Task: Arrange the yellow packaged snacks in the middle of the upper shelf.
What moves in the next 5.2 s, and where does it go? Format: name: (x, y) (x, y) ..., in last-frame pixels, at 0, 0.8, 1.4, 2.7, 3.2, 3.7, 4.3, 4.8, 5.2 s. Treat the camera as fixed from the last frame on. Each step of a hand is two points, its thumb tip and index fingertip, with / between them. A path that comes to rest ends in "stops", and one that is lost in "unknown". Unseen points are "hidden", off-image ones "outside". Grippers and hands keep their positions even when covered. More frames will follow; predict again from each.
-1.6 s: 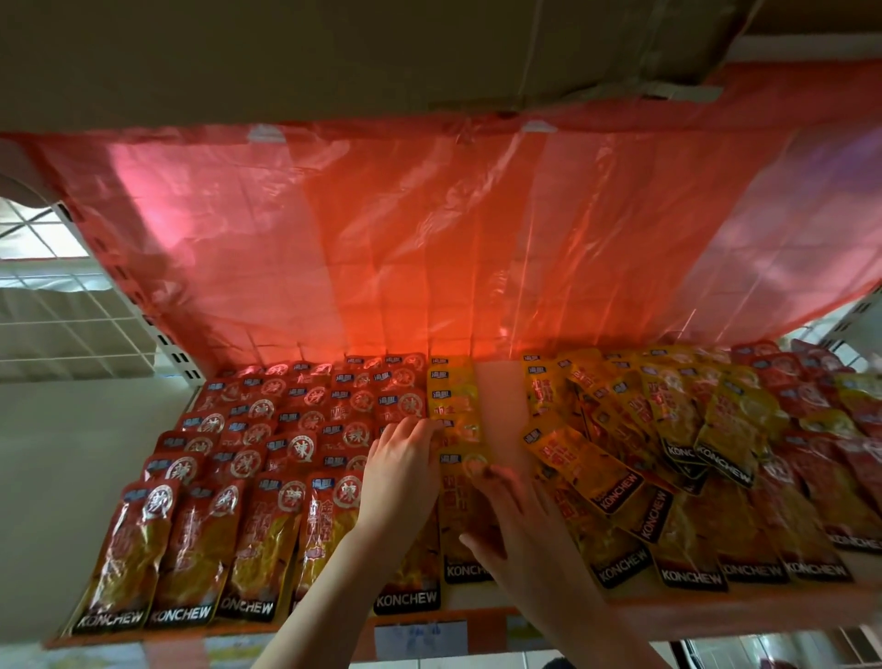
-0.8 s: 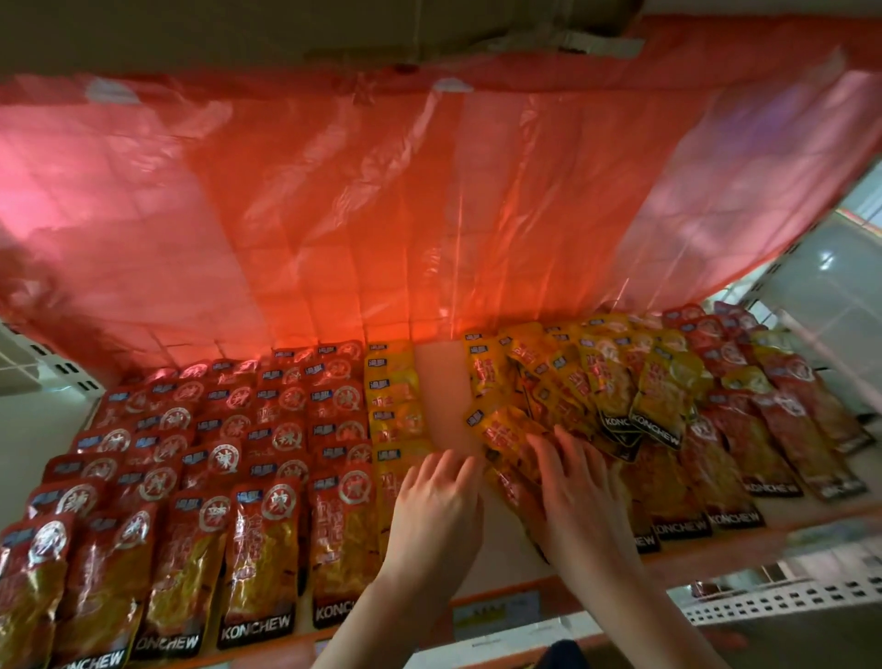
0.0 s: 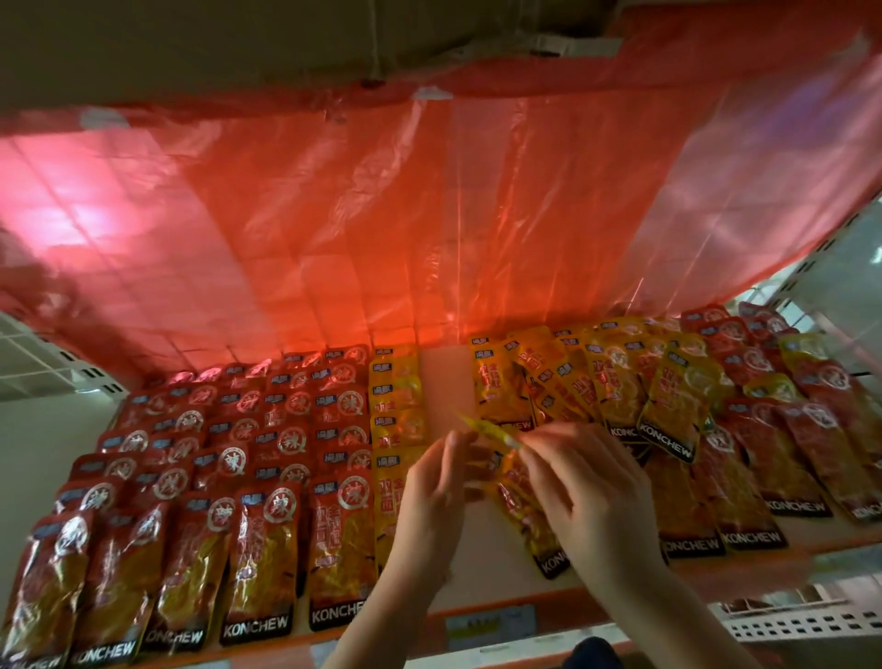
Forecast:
yellow snack packet: (493, 433) (423, 534) (403, 530) stops
yellow snack packet: (545, 497) (545, 497) (545, 497) (525, 452) (527, 449) (483, 434) (453, 371) (439, 373) (441, 367)
left hand: (460, 427)/(492, 447) (358, 452)/(366, 428) (385, 436)/(392, 423) (474, 438)/(478, 410) (502, 448)/(493, 429) (439, 388)/(445, 390) (412, 380)/(427, 369) (404, 407)/(411, 369) (410, 416)/(414, 376)
right hand: (524, 446)/(522, 434) (431, 511)/(444, 463) (427, 504)/(435, 455) (513, 489)/(511, 452) (534, 486)/(534, 457) (491, 505)/(489, 452) (482, 393)/(463, 361) (426, 402)/(426, 386) (431, 407)/(419, 384)

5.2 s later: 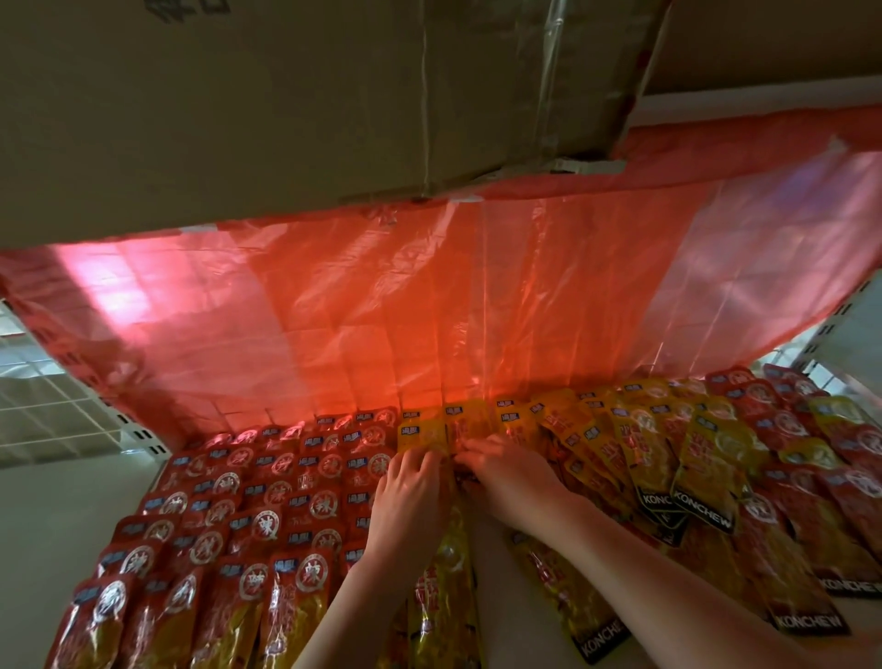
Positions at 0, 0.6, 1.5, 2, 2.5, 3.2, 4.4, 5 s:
yellow snack packet: (569, 593) (566, 584) (549, 551) (526, 546) (511, 454) (472, 448) (485, 440) (485, 440)
left hand: (440, 481)/(443, 440) (539, 543)/(545, 511) (494, 503)/(497, 490) (468, 485)/(469, 475) (438, 460)/(450, 435) (435, 488)/(441, 450) (540, 499)/(540, 453) (547, 494)/(541, 451)
right hand: (460, 472)/(448, 448) (553, 556)/(545, 523) (574, 556)/(556, 526) (524, 586)/(518, 516) (504, 459)/(496, 432) (484, 495)/(462, 451) (578, 521)/(568, 499) (612, 516)/(634, 469)

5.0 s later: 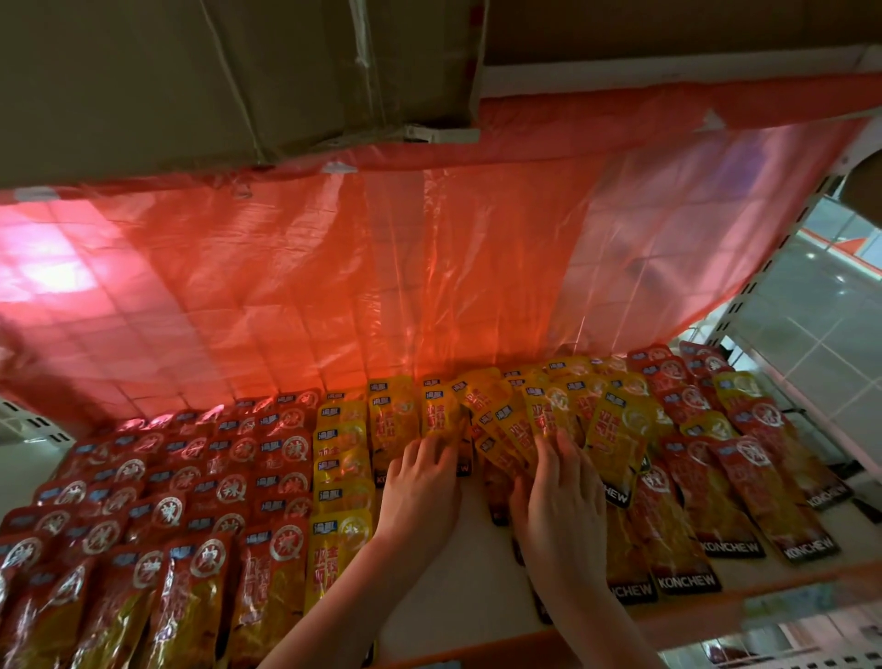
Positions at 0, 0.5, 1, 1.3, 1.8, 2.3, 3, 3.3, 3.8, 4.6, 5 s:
yellow snack packet: (553, 425) (557, 427) (446, 449) (406, 453) (373, 442) (377, 444) (377, 436) stops
yellow snack packet: (515, 436) (515, 436) (515, 436) (515, 436) (515, 436) (515, 436) (515, 436) (515, 436) (510, 438) (418, 444) (377, 456)
left hand: (457, 472)/(456, 430) (480, 470)/(482, 455) (441, 442)/(453, 443) (389, 456)/(404, 452) (345, 446)/(363, 429) (351, 461)/(364, 439) (378, 466)/(398, 451) (432, 472)/(446, 452) (495, 469)/(517, 458) (434, 438)/(448, 447) (390, 455)/(399, 456)
right hand: (520, 490)/(543, 445) (560, 440)/(564, 420) (438, 493)/(432, 473) (408, 506)/(399, 474) (404, 479)/(390, 460) (394, 529)/(384, 484) (405, 494)/(395, 476) (494, 473)/(484, 440) (519, 484)/(525, 436) (437, 512)/(429, 458) (431, 489)/(415, 456)

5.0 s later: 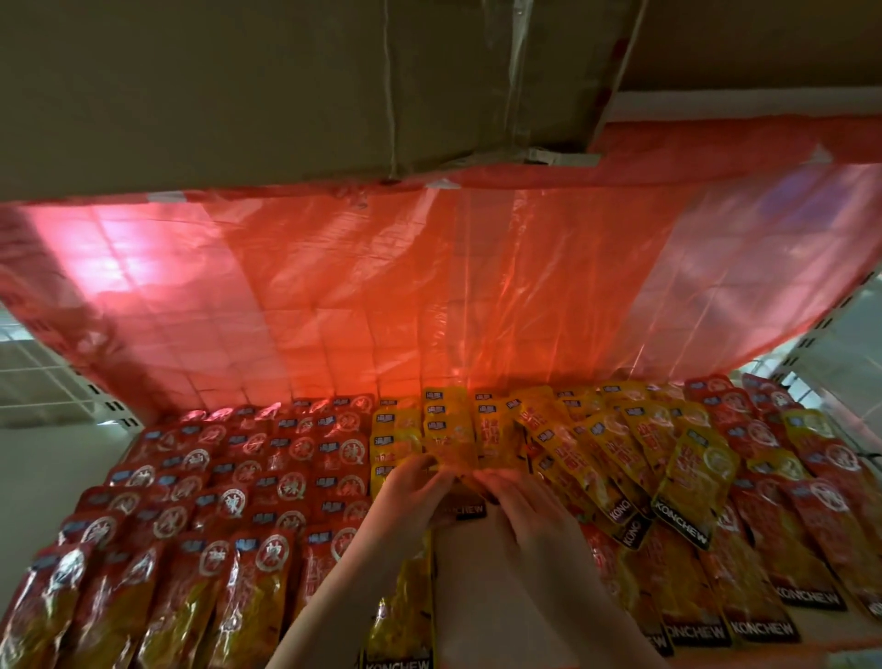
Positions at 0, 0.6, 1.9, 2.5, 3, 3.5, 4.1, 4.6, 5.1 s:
yellow snack packet: (459, 466) (453, 489) (455, 481) (455, 481) (455, 481) (455, 481) hidden hidden hidden
yellow snack packet: (496, 435) (496, 435) (498, 424) (500, 415) (529, 498) (482, 552) (461, 547) stops
left hand: (455, 467)/(463, 468) (412, 457)/(426, 446) (528, 480)/(524, 438) (504, 438)/(507, 446) (583, 563)/(575, 557) (425, 514)/(429, 489) (399, 513)/(403, 476) (400, 509)/(405, 476) (465, 508)/(472, 487)
right hand: (494, 505)/(478, 470) (465, 576)/(451, 520) (554, 490)/(566, 450) (557, 493)/(574, 451) (534, 492)/(544, 465) (488, 531)/(485, 482) (460, 476)/(461, 448) (423, 462)/(435, 437) (526, 476)/(521, 459)

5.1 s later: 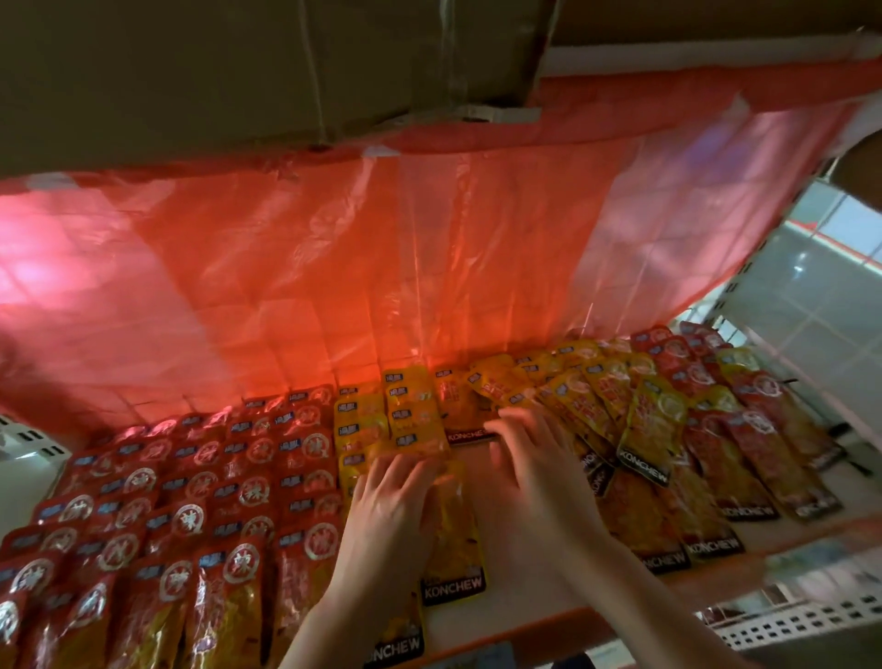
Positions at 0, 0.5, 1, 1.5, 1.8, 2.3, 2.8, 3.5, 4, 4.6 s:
yellow snack packet: (558, 435) (554, 429) (565, 431) (527, 463) (497, 506) (461, 556) (453, 561) (465, 548) stops
left hand: (441, 485)/(445, 463) (548, 470)/(566, 453) (540, 459)/(554, 461) (511, 455)/(498, 467) (478, 497)/(484, 467) (412, 541)/(416, 505) (422, 534)/(431, 498) (500, 438)/(495, 430) (503, 429)/(506, 411) (503, 407)/(507, 391)
right hand: (496, 445)/(490, 429) (558, 471)/(566, 445) (575, 462)/(571, 467) (531, 520)/(522, 515) (493, 479)/(499, 437) (454, 530)/(459, 473) (446, 517)/(458, 470) (541, 448)/(534, 428) (558, 444)/(550, 422) (546, 449)/(548, 418)

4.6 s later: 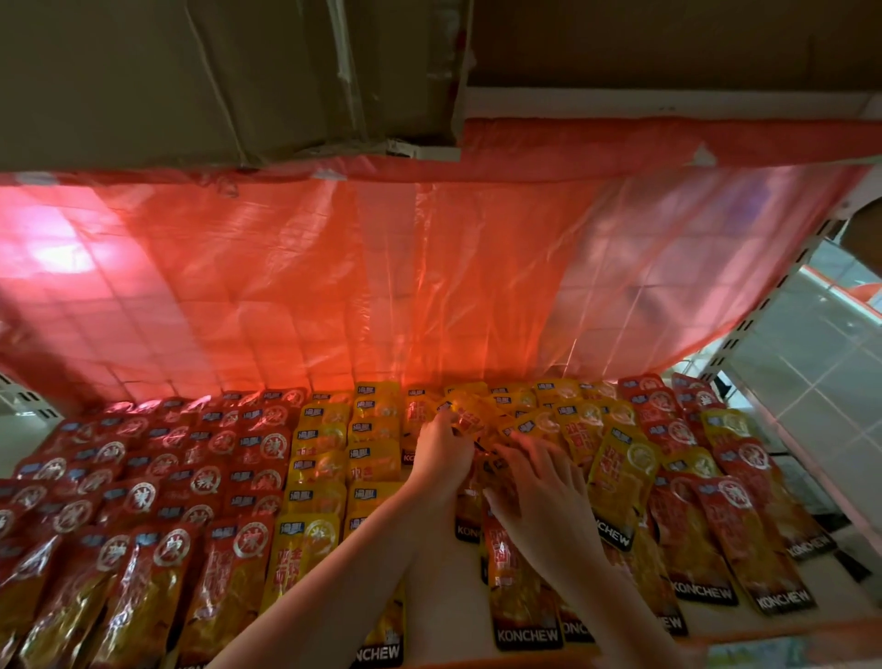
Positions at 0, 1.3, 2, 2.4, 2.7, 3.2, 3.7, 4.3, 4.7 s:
yellow snack packet: (477, 419) (439, 420) (422, 431) (426, 439) stops
red snack packet: (474, 497) (474, 497) (474, 486) (475, 479) (475, 474) (480, 474) (539, 481) (645, 486) (671, 498)
red snack packet: (518, 582) (518, 582) (518, 582) (518, 582) (518, 582) (518, 582) (518, 582) (518, 582) (503, 571)
left hand: (462, 435)/(471, 419) (422, 408)/(424, 401) (380, 430)/(397, 419) (405, 450)/(420, 439) (456, 485)/(467, 481) (472, 473)/(474, 475) (517, 470)/(527, 465) (532, 527)/(484, 471) (507, 513)/(470, 469)
right hand: (491, 485)/(504, 453) (447, 434)/(450, 423) (426, 504)/(413, 475) (448, 516)/(456, 450) (470, 487)/(486, 459) (484, 477)/(491, 467) (533, 465)/(531, 447) (624, 483)/(660, 444) (648, 499)/(688, 463)

